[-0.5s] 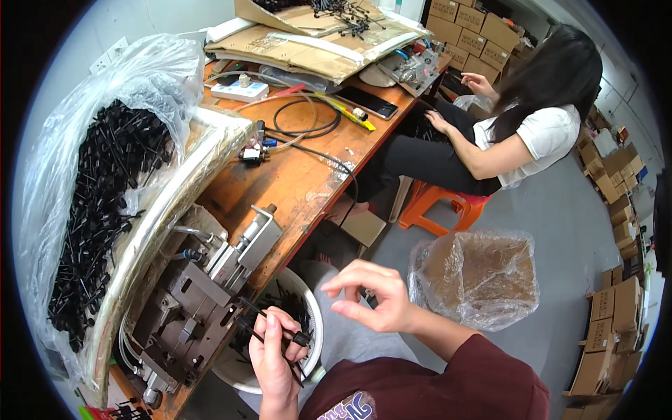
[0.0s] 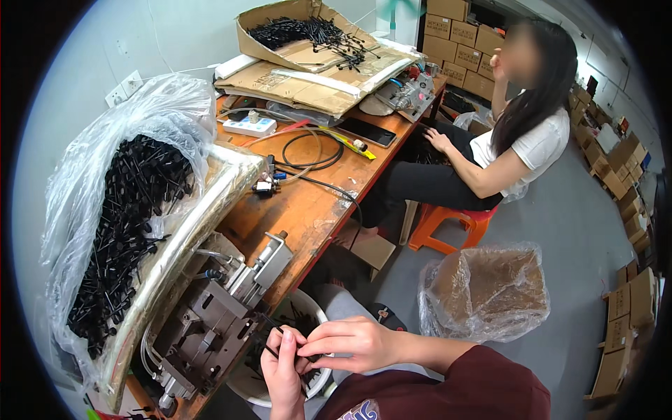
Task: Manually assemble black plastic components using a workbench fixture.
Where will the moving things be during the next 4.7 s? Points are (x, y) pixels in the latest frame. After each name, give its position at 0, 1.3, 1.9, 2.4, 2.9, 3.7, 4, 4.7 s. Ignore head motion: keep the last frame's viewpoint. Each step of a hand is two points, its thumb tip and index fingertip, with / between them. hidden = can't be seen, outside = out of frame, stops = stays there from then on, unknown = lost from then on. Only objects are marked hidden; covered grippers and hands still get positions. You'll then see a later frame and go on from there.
bunch of black plastic stems: (292, 346) (275, 381) (289, 376) (291, 380) (277, 379) (212, 400) (206, 405) (230, 404)
black plastic stem with cap: hidden hidden hidden hidden hidden (226, 350) (216, 339) hidden
left hand: (284, 330)/(297, 342) (281, 365)/(290, 371) (289, 368)/(296, 376) (301, 368)/(303, 379) (283, 368)/(287, 377) (209, 386)/(227, 381) (202, 391)/(230, 397) (235, 387)/(241, 391)
right hand: (318, 366)/(304, 350) outside outside outside outside (247, 370)/(233, 361) (247, 361)/(233, 355) (225, 385)/(222, 375)

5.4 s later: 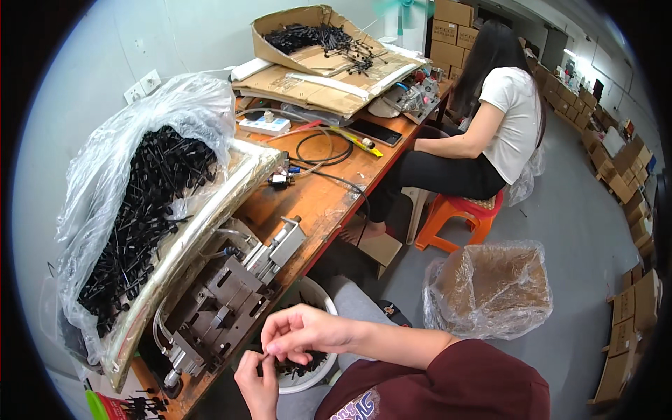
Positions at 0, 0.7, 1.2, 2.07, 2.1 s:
bunch of black plastic stems: (269, 363) (236, 386) (212, 379) (222, 373) (218, 374)
left hand: (267, 352)/(265, 355) (214, 375)/(223, 377) (185, 385)/(198, 369) (226, 364)/(212, 345) (220, 365)/(207, 346)
right hand: (273, 347)/(267, 347) (257, 341)/(247, 334) (251, 337)/(243, 330) stops

